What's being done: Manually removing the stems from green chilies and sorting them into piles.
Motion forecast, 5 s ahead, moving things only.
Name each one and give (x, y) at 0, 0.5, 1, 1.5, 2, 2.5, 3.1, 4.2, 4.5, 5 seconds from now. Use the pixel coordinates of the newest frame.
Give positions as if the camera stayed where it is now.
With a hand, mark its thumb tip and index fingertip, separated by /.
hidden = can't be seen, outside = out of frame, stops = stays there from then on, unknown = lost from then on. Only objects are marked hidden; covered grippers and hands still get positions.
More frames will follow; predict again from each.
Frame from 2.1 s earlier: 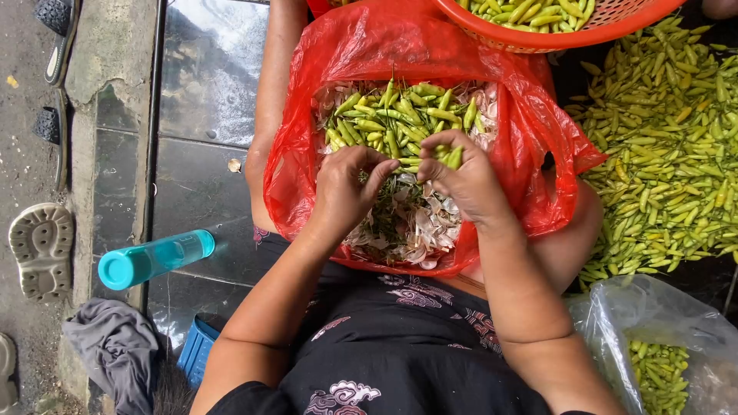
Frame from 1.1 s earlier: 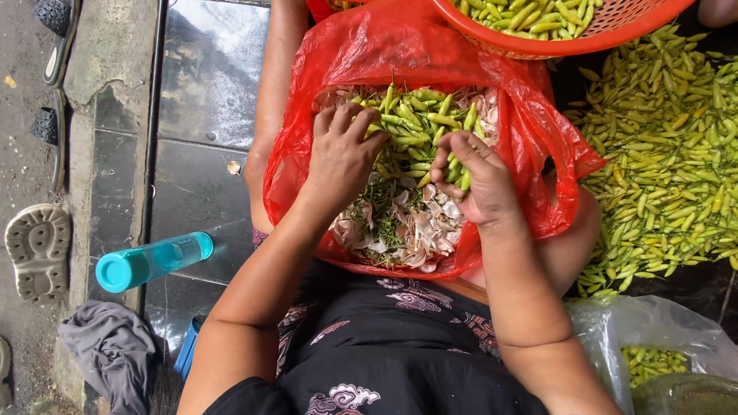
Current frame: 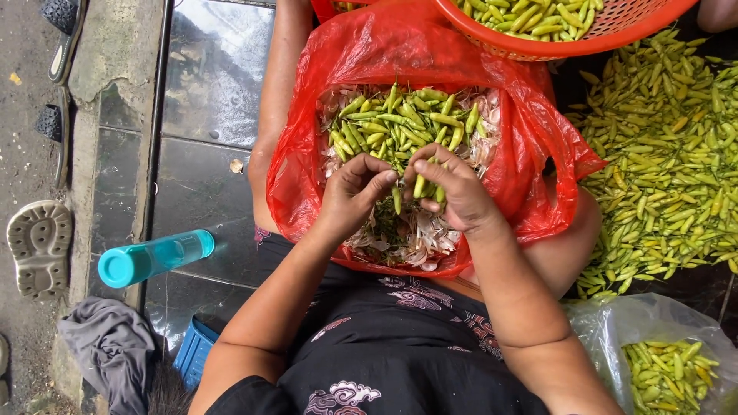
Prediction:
handful of green chilies: (429, 183) (409, 192) (459, 176) (431, 174) (441, 175) (612, 14) hidden hidden hidden hidden
handful of green chilies: hidden hidden hidden hidden hidden hidden hidden (493, 138) (486, 149) (472, 164)
left hand: (398, 177)/(395, 173) (387, 172)/(385, 174) (383, 171)/(382, 173) (400, 177)/(400, 171) (395, 191)/(400, 195) (401, 176)/(396, 163) (395, 183)/(390, 170) (409, 194)/(412, 181) (430, 171)/(424, 163) (431, 165)/(428, 158)
right hand: (420, 159)/(415, 163) (386, 202)/(396, 188) (454, 156)/(446, 149) (412, 173)/(406, 158) (433, 157)/(430, 156) outside (516, 83)/(525, 68) (510, 127)/(497, 127) (501, 123)/(489, 127) (445, 159)/(441, 151)

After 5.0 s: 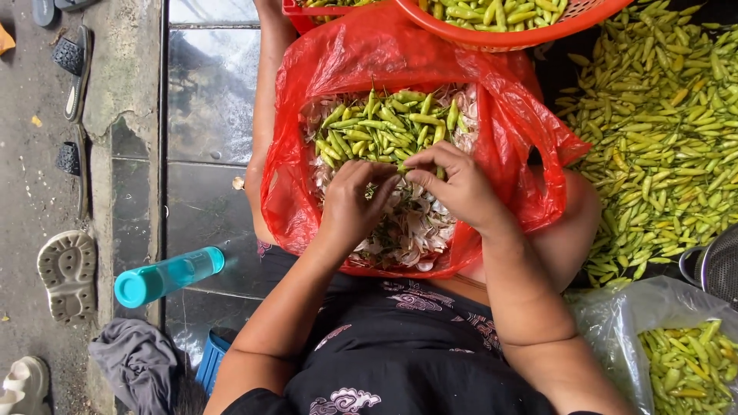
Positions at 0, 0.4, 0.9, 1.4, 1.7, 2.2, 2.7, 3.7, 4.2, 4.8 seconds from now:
handful of green chilies: (438, 172) (421, 177) (415, 180) (451, 165) (448, 164) (417, 173) (410, 180) (446, 171) (415, 178) (423, 181)
single green chili: hidden hidden hidden hidden hidden hidden (345, 60) (374, 86) hidden hidden
left hand: (398, 177)/(394, 170) (392, 182)/(398, 173) (396, 191)/(398, 193) (400, 193)/(394, 177) (404, 183)/(394, 178) (399, 195)/(399, 185) (377, 175)/(382, 176) (371, 85)/(364, 92) (390, 193)/(391, 192) (401, 216)/(394, 216)
right hand: (410, 170)/(407, 162) (397, 191)/(399, 178) (404, 176)/(401, 176) (452, 143)/(446, 142) (436, 153)/(434, 158) (409, 178)/(410, 165) (401, 191)/(398, 177) (443, 151)/(437, 148) (413, 169)/(414, 167) (427, 158)/(421, 168)

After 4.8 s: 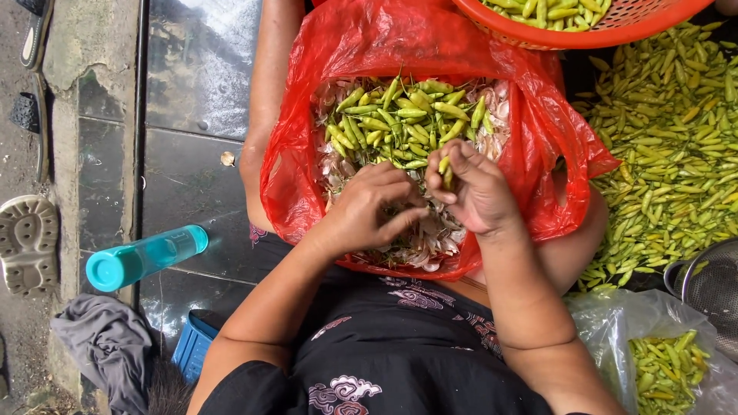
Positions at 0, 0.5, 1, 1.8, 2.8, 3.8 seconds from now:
handful of green chilies: (446, 172) (448, 170) (424, 173) (425, 186) (426, 178) (438, 183)
left hand: (425, 208)/(417, 207) (325, 125)/(332, 122) (384, 186)/(382, 184) (406, 203)/(399, 204) (401, 184)/(393, 176) (419, 217)/(414, 227)
right hand: (455, 148)/(445, 158) (455, 149)/(449, 146) (413, 172)/(410, 170) (427, 161)/(417, 171) (408, 181)/(403, 164) (446, 152)/(431, 166)

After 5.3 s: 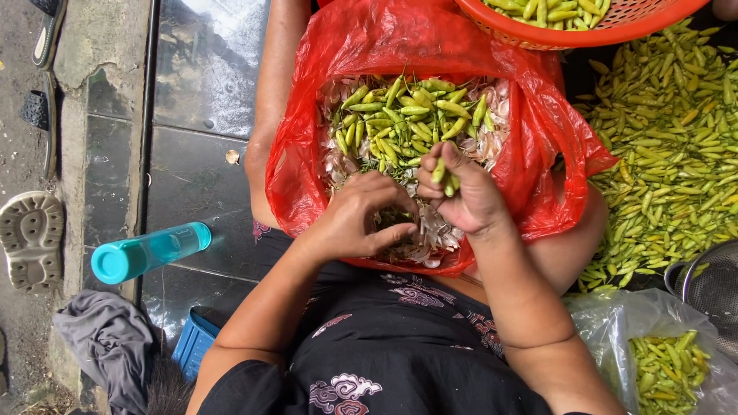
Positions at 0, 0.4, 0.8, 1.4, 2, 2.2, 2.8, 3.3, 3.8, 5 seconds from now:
handful of green chilies: (445, 178) (446, 177) (428, 175) (430, 185) (457, 174) (454, 176) (432, 179) (444, 184) (441, 175) (453, 176)
left hand: (414, 225)/(412, 212) (341, 141)/(344, 133) (395, 182)/(392, 177) (401, 193)/(397, 199) (385, 166)/(371, 161) (389, 179)/(377, 172) (398, 191)/(396, 188) (392, 199)/(385, 177) (380, 149)/(371, 145) (398, 161)/(379, 165)
right hand: (448, 144)/(437, 153) (444, 146)/(434, 150) (412, 175)/(410, 165) (425, 166)/(418, 169) (455, 150)/(447, 152) (450, 153)/(445, 152) (411, 178)/(410, 175) (438, 159)/(434, 161) (427, 164)/(426, 157) (452, 147)/(448, 149)

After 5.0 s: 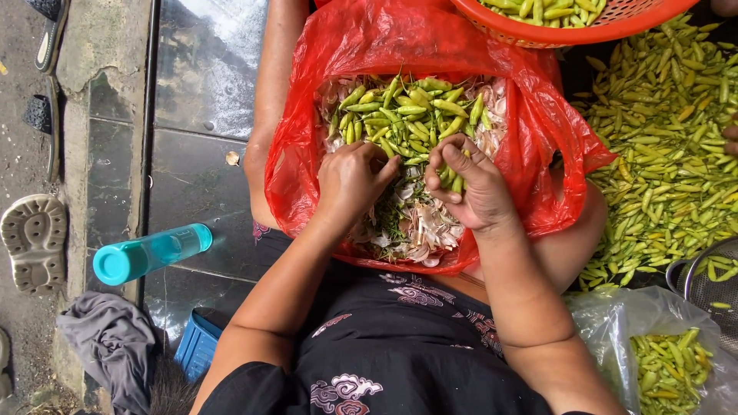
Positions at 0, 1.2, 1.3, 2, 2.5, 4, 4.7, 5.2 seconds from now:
handful of green chilies: (452, 176) (435, 186) (447, 180) (466, 169) (463, 172) (471, 166) (450, 166) (445, 167)
left hand: (397, 162)/(378, 166) (407, 200)/(399, 217) (403, 200)/(395, 217) (395, 169)/(395, 163) (397, 157)/(397, 139) (394, 162)/(399, 154) (404, 158)/(397, 158) (395, 155)/(396, 156)
right hand: (450, 147)/(446, 150) (440, 164)/(426, 173) (455, 152)/(437, 164) (453, 151)/(454, 146) (461, 150)/(453, 154) (462, 147)/(459, 150) (428, 168)/(435, 154) (424, 176)/(431, 156)

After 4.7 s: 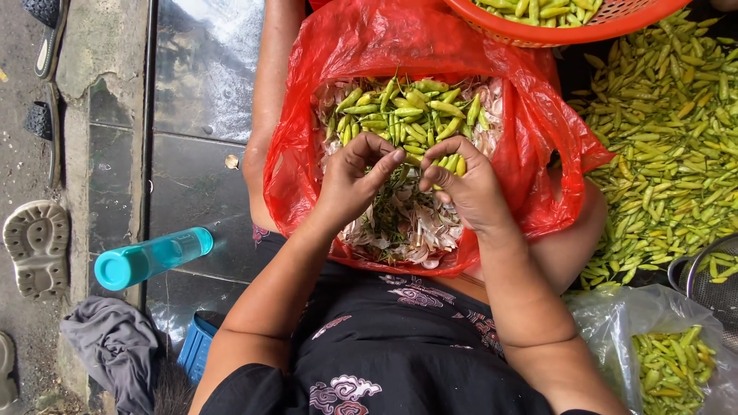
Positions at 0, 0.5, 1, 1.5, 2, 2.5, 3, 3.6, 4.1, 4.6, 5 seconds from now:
handful of green chilies: (447, 166) (442, 168) (442, 176) (460, 172) (455, 165) (446, 174) (442, 178) (436, 180) hidden hidden hidden
left hand: (401, 159)/(395, 158) (392, 155)/(394, 157) (395, 162)/(397, 169) (375, 155)/(391, 150) (391, 139)/(388, 139) (408, 175)/(403, 176) (394, 161)/(400, 163) (397, 153)/(389, 155) (391, 167)/(387, 165) (400, 180)/(393, 175) (416, 187)/(411, 178)
right hand: (425, 168)/(433, 154) (421, 176)/(428, 156) (409, 188)/(420, 172) (463, 171)/(451, 154) (443, 151)/(439, 145) (433, 158)/(430, 156) (442, 153)/(431, 158) (414, 170)/(418, 165) outside (501, 105)/(504, 90) (454, 176)/(452, 164)

